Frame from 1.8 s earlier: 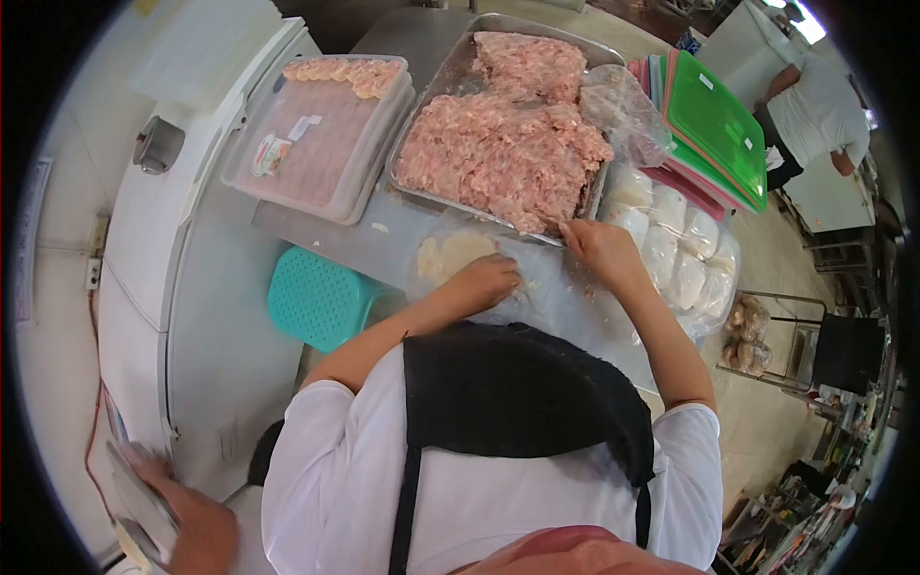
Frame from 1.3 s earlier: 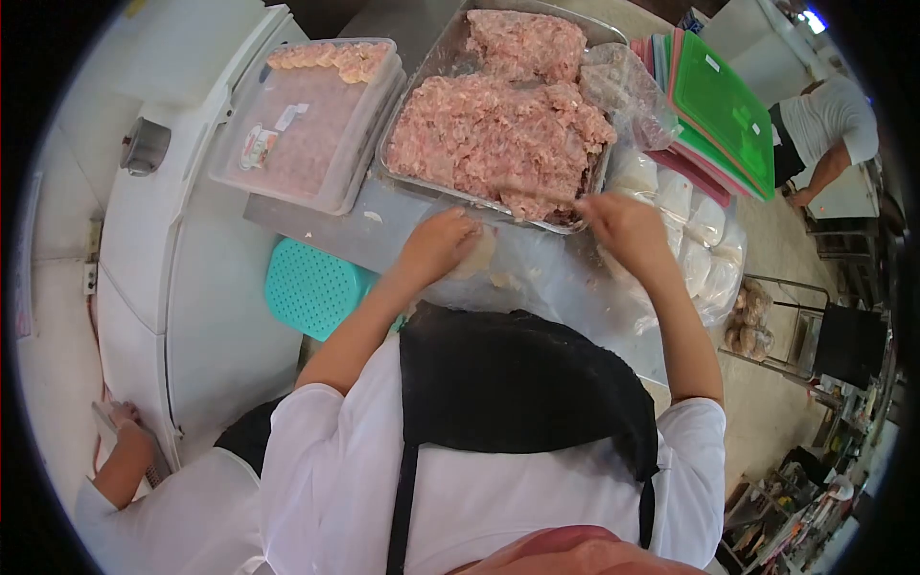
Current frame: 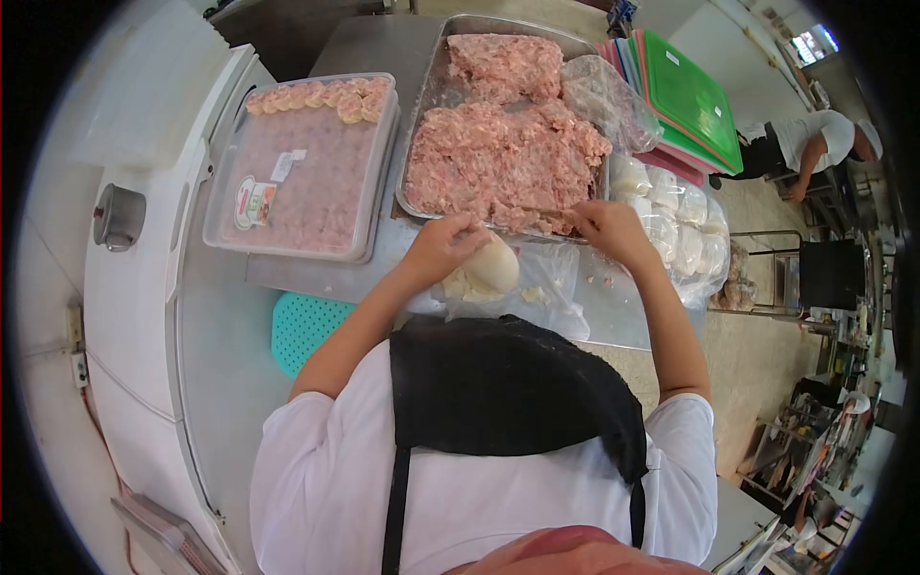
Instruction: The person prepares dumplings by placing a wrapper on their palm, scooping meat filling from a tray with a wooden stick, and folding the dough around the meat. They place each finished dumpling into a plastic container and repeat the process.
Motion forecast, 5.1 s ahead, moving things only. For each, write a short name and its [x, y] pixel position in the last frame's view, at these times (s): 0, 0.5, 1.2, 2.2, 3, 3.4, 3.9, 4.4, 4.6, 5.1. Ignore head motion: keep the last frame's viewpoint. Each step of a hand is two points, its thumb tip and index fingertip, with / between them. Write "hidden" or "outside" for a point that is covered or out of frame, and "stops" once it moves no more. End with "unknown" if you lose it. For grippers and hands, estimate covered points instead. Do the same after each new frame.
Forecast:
wooden stick: [546, 213] [548, 223] [566, 177] [535, 155] [585, 181] [621, 185] [579, 187] [570, 191] [584, 184] [593, 203]
dumpling wrapper / dumpling: [490, 263] [503, 256] [494, 192] [481, 119] [513, 158] [508, 169] [520, 181] [542, 180] [526, 176] [539, 185]
left hand: [485, 238]/[478, 237] [500, 235]/[497, 226] [477, 173]/[485, 164] [438, 76]/[493, 92] [534, 186]/[527, 152] [531, 193]/[504, 147] [537, 186]/[516, 161] [556, 203]/[559, 173] [548, 190]/[534, 158] [557, 215]/[554, 162]
right hand: [574, 217]/[579, 217] [572, 226]/[582, 229] [583, 184]/[575, 197] [565, 201]/[564, 174] [628, 218]/[623, 193] [640, 211]/[632, 197] [613, 209]/[608, 200] [619, 221]/[609, 199] [622, 216]/[618, 197] [637, 232]/[625, 213]

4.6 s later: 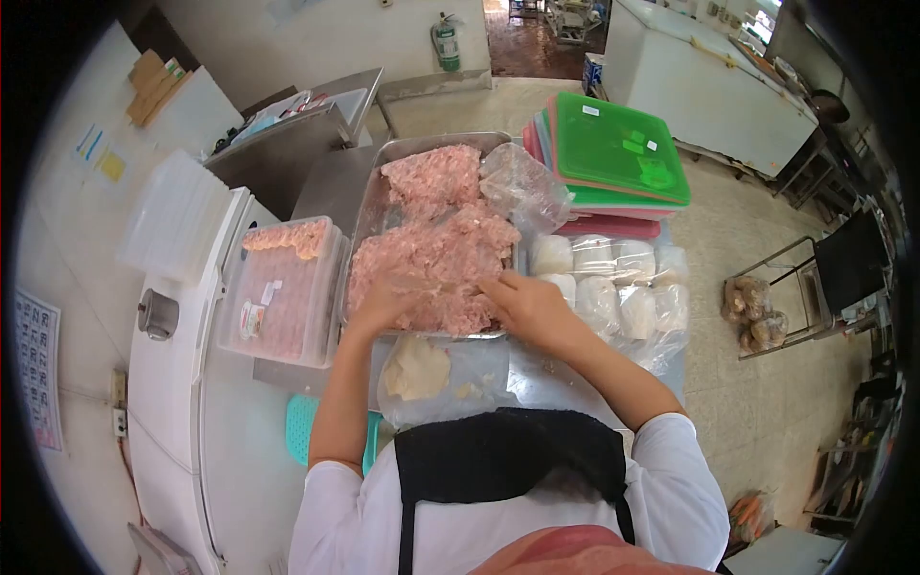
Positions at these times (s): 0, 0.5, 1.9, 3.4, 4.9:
wooden stick: [440, 286] [437, 303] [426, 338] [453, 311] [399, 282]
dumpling wrapper / dumpling: [405, 289] [387, 297] [290, 254] stops
dumpling wrapper / dumpling: hidden hidden hidden [407, 354] [360, 269]
left hand: [424, 297]/[418, 271] [405, 320]/[402, 275] [291, 260]/[276, 228] [439, 379]/[442, 357] [314, 252]/[359, 243]
right hand: [489, 305]/[482, 287] [480, 319]/[478, 303] [430, 348]/[439, 336] [460, 303]/[475, 302] [444, 307]/[438, 283]

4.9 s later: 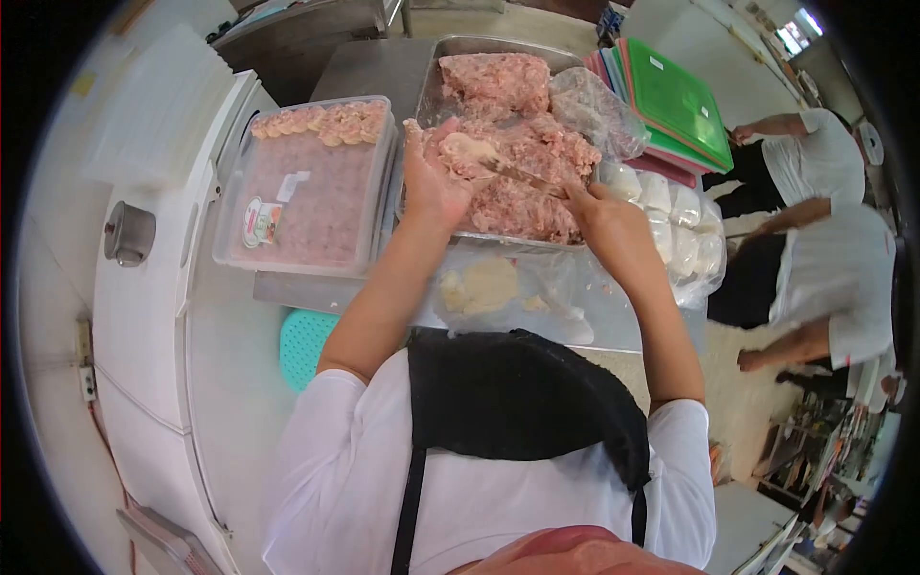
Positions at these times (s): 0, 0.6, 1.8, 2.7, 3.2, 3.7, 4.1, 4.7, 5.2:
wooden stick: [523, 177] [602, 195] [532, 221] [534, 209] [481, 185] [381, 199] [526, 245] [574, 254] [572, 180]
dumpling wrapper / dumpling: [466, 155] [543, 167] [435, 208] [487, 198] [408, 187] [348, 185] [288, 153] [312, 130] [314, 137]
left hand: [408, 125]/[463, 126] [559, 192]/[542, 129] [457, 219]/[438, 204] [505, 224]/[509, 193] [427, 215]/[429, 170] [361, 220]/[363, 177] [296, 167]/[291, 139] [310, 141]/[304, 100] [461, 246]/[463, 221]
right hand: [578, 213]/[572, 186] [637, 214]/[623, 197] [555, 221]/[564, 217] [592, 224]/[587, 205] [544, 218]/[537, 195] [429, 226]/[433, 208] [538, 267]/[539, 260] [579, 286]/[578, 277] [606, 200]/[611, 201]

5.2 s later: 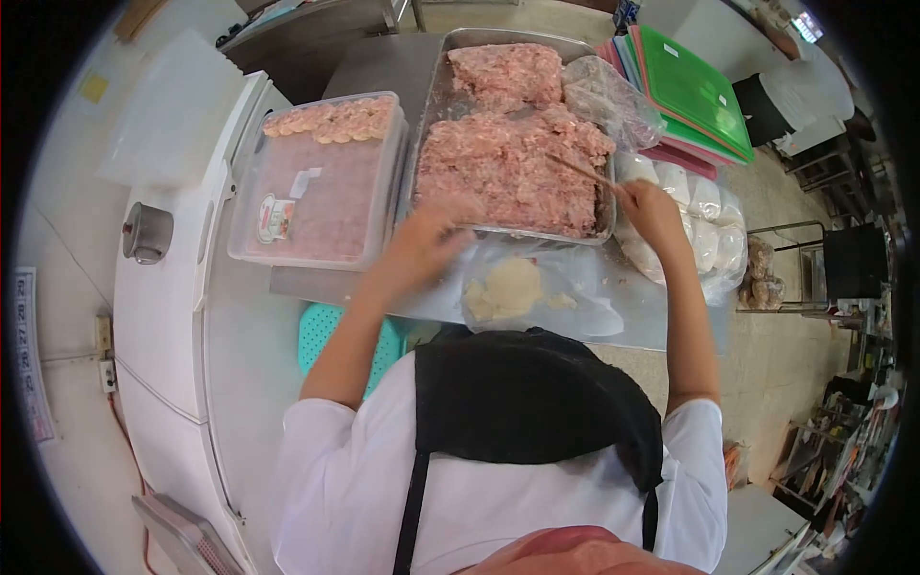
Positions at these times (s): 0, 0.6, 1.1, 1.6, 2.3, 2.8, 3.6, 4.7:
wooden stick: [584, 171] [563, 176] [558, 224] [543, 213] [553, 219] [556, 228] [549, 179] [606, 195]
dumpling wrapper / dumpling: hidden [517, 265] [507, 247] [499, 259] [502, 269] [510, 271] [489, 155] [553, 163]
left hand: [468, 239]/[470, 215] [517, 274]/[513, 264] [493, 224]/[500, 224] [500, 248]/[511, 239] [500, 265]/[510, 254] [516, 254]/[522, 252] [431, 122]/[483, 119] [566, 201]/[574, 156]
right hand: [620, 191]/[625, 192] [587, 188]/[595, 189] [579, 228]/[590, 231] [567, 218]/[580, 221] [582, 227]/[592, 225] [577, 230]/[592, 233] [582, 208]/[582, 190] [638, 221]/[630, 201]

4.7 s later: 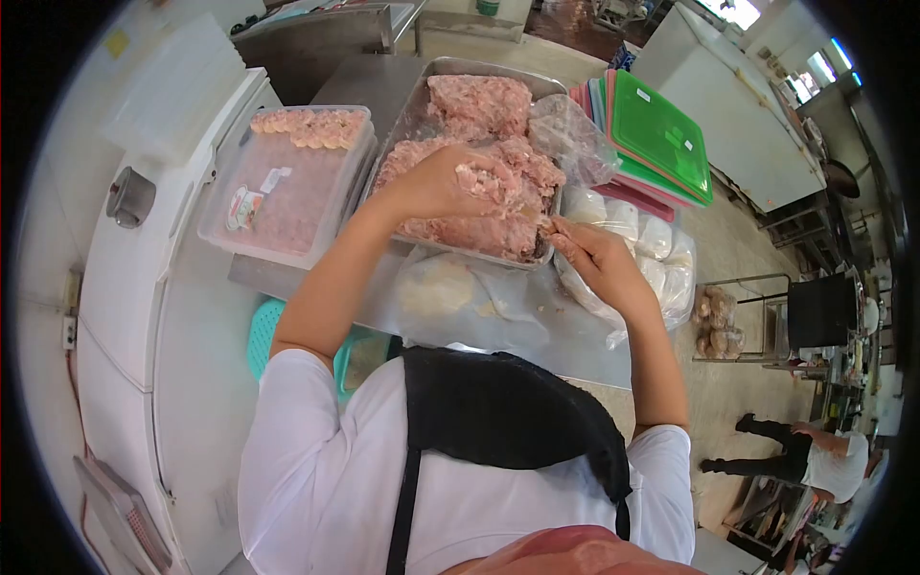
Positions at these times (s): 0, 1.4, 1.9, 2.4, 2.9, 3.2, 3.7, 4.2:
wooden stick: [532, 214] [490, 197] [366, 199] [289, 171] [404, 221] [467, 255] [510, 255] [539, 170]
dumpling wrapper / dumpling: [483, 181] [442, 190] [326, 191] [274, 185] [262, 164] [282, 140] stops
left hand: [490, 216]/[506, 176] [447, 217]/[452, 181] [336, 225]/[345, 185] [282, 209]/[286, 171] [266, 176]/[266, 153] [281, 144]/[269, 112] [276, 148]/[275, 112] [433, 254]/[443, 236]
right hand: [560, 240]/[557, 222] [545, 225]/[547, 207] [407, 226]/[401, 203] [326, 199]/[326, 178] [402, 232]/[412, 220] [464, 275]/[465, 268] [513, 272]/[515, 265] [562, 195]/[572, 204]

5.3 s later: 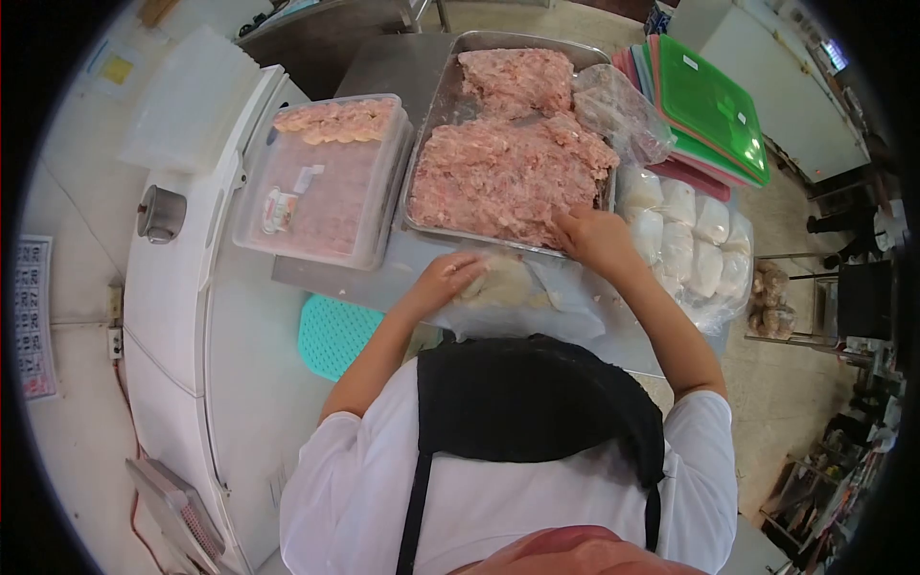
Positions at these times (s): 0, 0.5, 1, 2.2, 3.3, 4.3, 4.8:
wooden stick: [545, 223] [553, 186] [513, 187] [565, 185] [507, 192] [372, 177] [497, 234]
dumpling wrapper / dumpling: [480, 275] [452, 194] [465, 150] [530, 178] [467, 177] [339, 176] [288, 159]
left hand: [482, 274]/[489, 264] [434, 168]/[466, 169] [403, 121]/[466, 121] [549, 201]/[541, 166] [486, 202]/[492, 167] [348, 202]/[350, 168] [297, 173]/[295, 153]
right hand: [555, 231]/[567, 229] [563, 204]/[563, 208] [539, 214]/[543, 193] [616, 221]/[604, 201] [558, 230]/[558, 209] [405, 225]/[412, 199] [500, 249]/[507, 238]

